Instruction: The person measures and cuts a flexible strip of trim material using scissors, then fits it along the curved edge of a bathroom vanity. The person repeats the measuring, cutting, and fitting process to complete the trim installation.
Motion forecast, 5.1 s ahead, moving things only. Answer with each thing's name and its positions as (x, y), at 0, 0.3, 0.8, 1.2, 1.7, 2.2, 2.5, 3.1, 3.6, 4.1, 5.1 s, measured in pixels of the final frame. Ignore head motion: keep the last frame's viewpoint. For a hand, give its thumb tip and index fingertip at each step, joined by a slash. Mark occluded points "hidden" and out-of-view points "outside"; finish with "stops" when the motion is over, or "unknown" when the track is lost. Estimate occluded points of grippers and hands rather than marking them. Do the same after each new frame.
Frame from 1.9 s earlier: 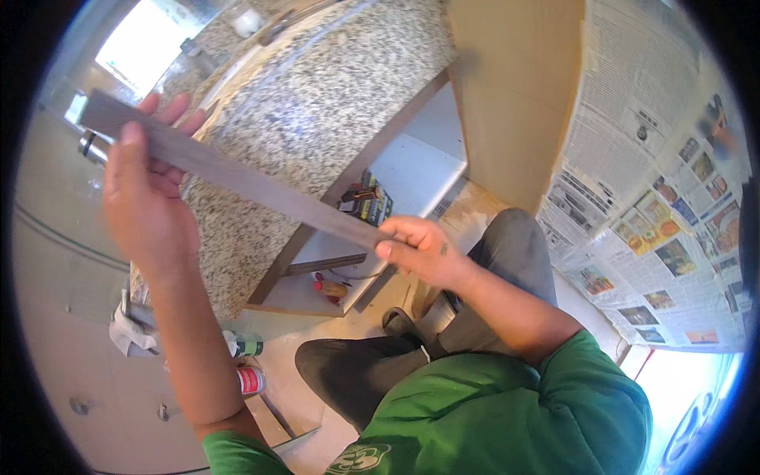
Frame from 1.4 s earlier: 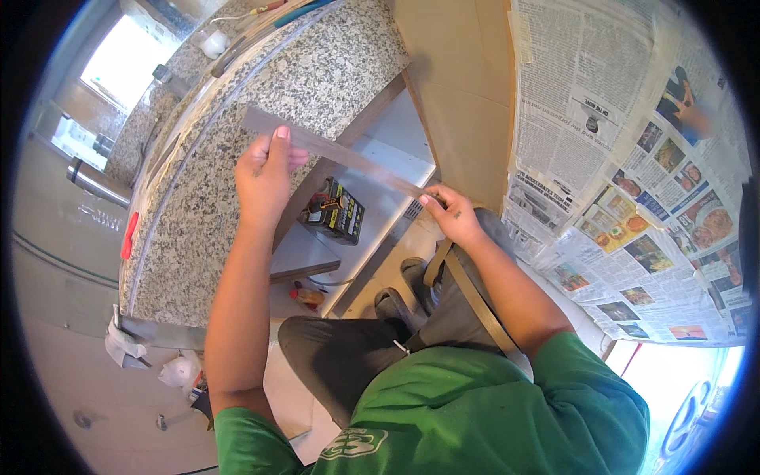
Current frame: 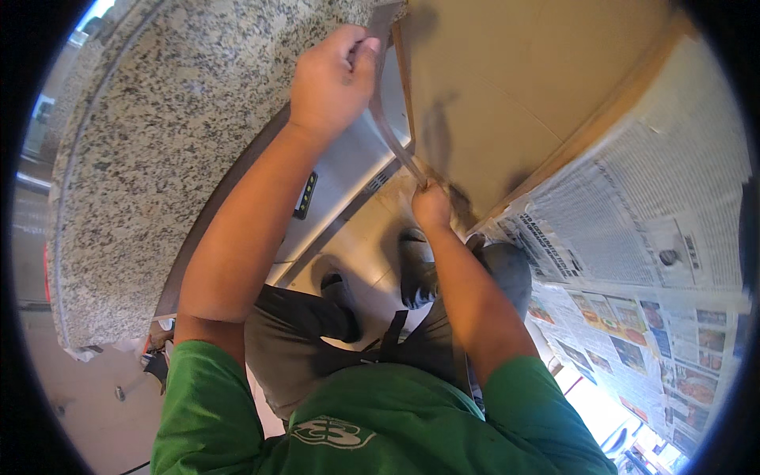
long brown wood-grain trim strip: (394, 142) (410, 153) (414, 145) (422, 134) (421, 131) (428, 128) (427, 126) stops
left hand: (374, 43)/(363, 42) (389, 68)/(381, 66) (392, 60)/(383, 62) (395, 44)/(390, 55) (391, 41)/(386, 51) (392, 42)/(387, 49) (393, 43)/(387, 48) (392, 39)/(381, 45) (395, 40)/(382, 44) (389, 38)/(374, 42) (386, 38)/(379, 43)
right hand: (417, 186)/(425, 186) (431, 183)/(444, 182) (442, 171)/(448, 171) (447, 167)/(453, 163) (441, 164)/(447, 161) (443, 160)/(450, 156) (441, 161)/(447, 157) (436, 160)/(441, 158) (435, 162)/(441, 155) (433, 161)/(437, 154) (434, 157)/(438, 149)

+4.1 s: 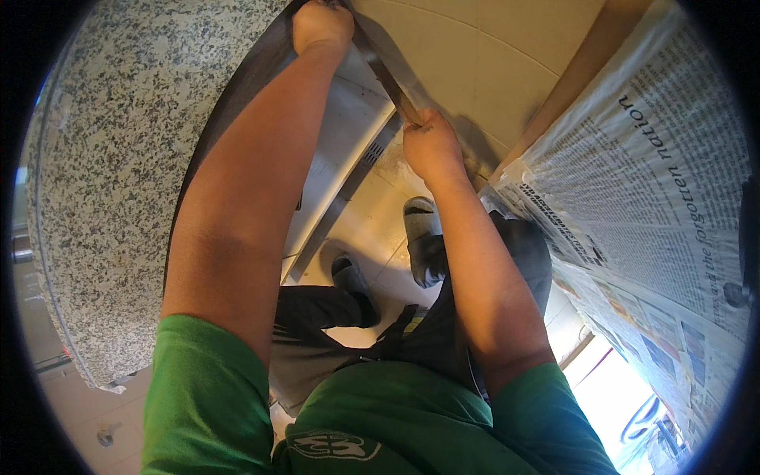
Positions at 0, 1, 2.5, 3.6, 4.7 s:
long brown wood-grain trim strip: (392, 87) (392, 88) (397, 80) (406, 86) (412, 83)
left hand: (334, 1)/(322, 9) (327, 2)/(323, 9) (338, 17)/(325, 8) (354, 25)/(342, 25) (358, 28)/(361, 44)
right hand: (412, 127)/(419, 117) (412, 122)/(419, 112) (418, 118)/(426, 109) (426, 120)/(435, 112) (436, 116)/(439, 110)

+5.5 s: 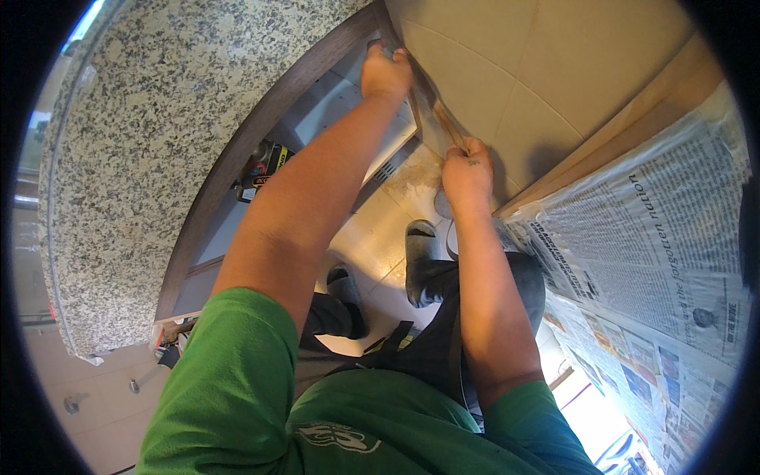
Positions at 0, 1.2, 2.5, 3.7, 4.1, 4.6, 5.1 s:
long brown wood-grain trim strip: (439, 112) (438, 112) (391, 183) (210, 338) (284, 232) (299, 288) (308, 309)
left hand: (400, 52)/(380, 46) (406, 39)/(406, 47) (418, 118)/(401, 121) (94, 299)/(96, 259) (141, 187)/(178, 163) (210, 246)/(234, 235) (227, 244)/(246, 234)
right hand: (459, 147)/(460, 142) (450, 151)/(451, 152) (405, 191)/(411, 187) (311, 326)/(302, 306) (408, 275)/(406, 267) (390, 318)/(392, 312) (369, 328)/(369, 319)

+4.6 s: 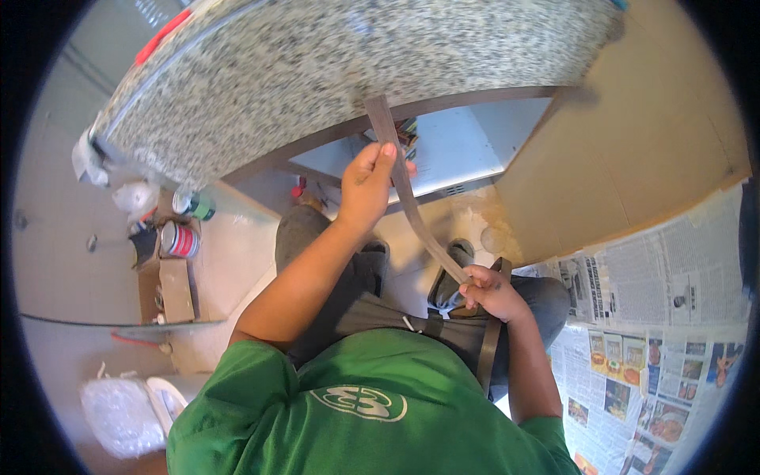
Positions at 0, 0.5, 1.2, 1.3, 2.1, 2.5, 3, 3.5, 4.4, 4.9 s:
long brown wood-grain trim strip: (419, 226) (390, 252) (398, 233) (398, 233) (396, 227) (397, 226) (394, 222) (391, 223) (391, 222) (386, 216)
left hand: (389, 144)/(402, 152) (354, 158)/(371, 161) (353, 140)/(368, 140) (353, 140)/(368, 140) (354, 141)/(365, 135) (353, 141)/(365, 136) (354, 142)/(364, 136) (352, 142)/(364, 138) (352, 146)/(362, 140) (345, 146)/(357, 139)
right hand: (459, 289)/(459, 286) (432, 292)/(432, 286) (437, 284)/(435, 277) (437, 283)/(435, 277) (435, 277)/(432, 272) (434, 276)/(432, 273) (434, 277)/(432, 273) (434, 277)/(432, 271) (432, 279)/(431, 273) (428, 276)/(430, 277)

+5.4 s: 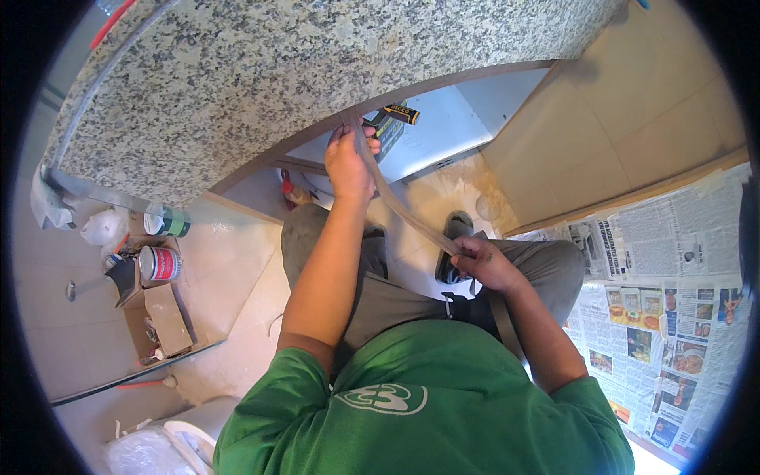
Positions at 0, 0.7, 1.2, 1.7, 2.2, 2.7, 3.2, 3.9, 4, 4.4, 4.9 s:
long brown wood-grain trim strip: (398, 208) (399, 214) (398, 212) (391, 211) (385, 276) (179, 367) outside (72, 399) (74, 388) (194, 306) (508, 221)
red-handled scissors: (110, 24) (110, 24) (110, 24) (110, 24) (110, 24) (110, 24) (110, 24) outside hidden (617, 224) (526, 316)
left hand: (349, 128)/(359, 121) (344, 131)/(356, 123) (342, 128)/(356, 120) (340, 128)/(362, 121) (347, 194)/(372, 190) unknown
right hand: (452, 261)/(452, 260) (451, 262)/(451, 262) (451, 262)/(448, 260) (450, 261)/(451, 261) (461, 287)/(455, 282) (372, 325)/(342, 286) unknown

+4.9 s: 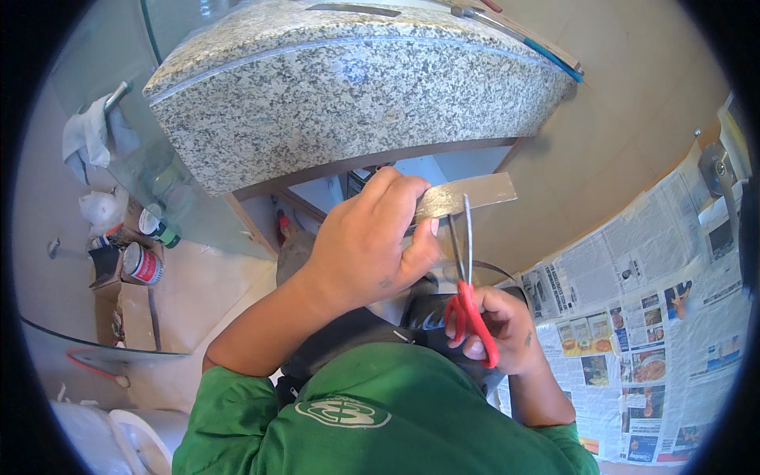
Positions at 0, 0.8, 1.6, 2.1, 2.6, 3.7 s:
long brown wood-grain trim strip: (439, 201) (421, 223) (419, 237) (416, 240) (411, 242) (416, 250)
red-handled scissors: (464, 291) (445, 278) (440, 277) (437, 277) (435, 278) (437, 285)
left hand: (423, 224)/(420, 189) (417, 239)/(406, 181) (419, 254)/(414, 203) (419, 254)/(409, 209) (413, 258)/(403, 214) (416, 260)/(410, 267)
right hand: (455, 350)/(457, 316) (438, 326)/(443, 309) (435, 325)/(441, 307) (433, 321)/(438, 305) (431, 323)/(436, 308) (433, 329)/(437, 311)

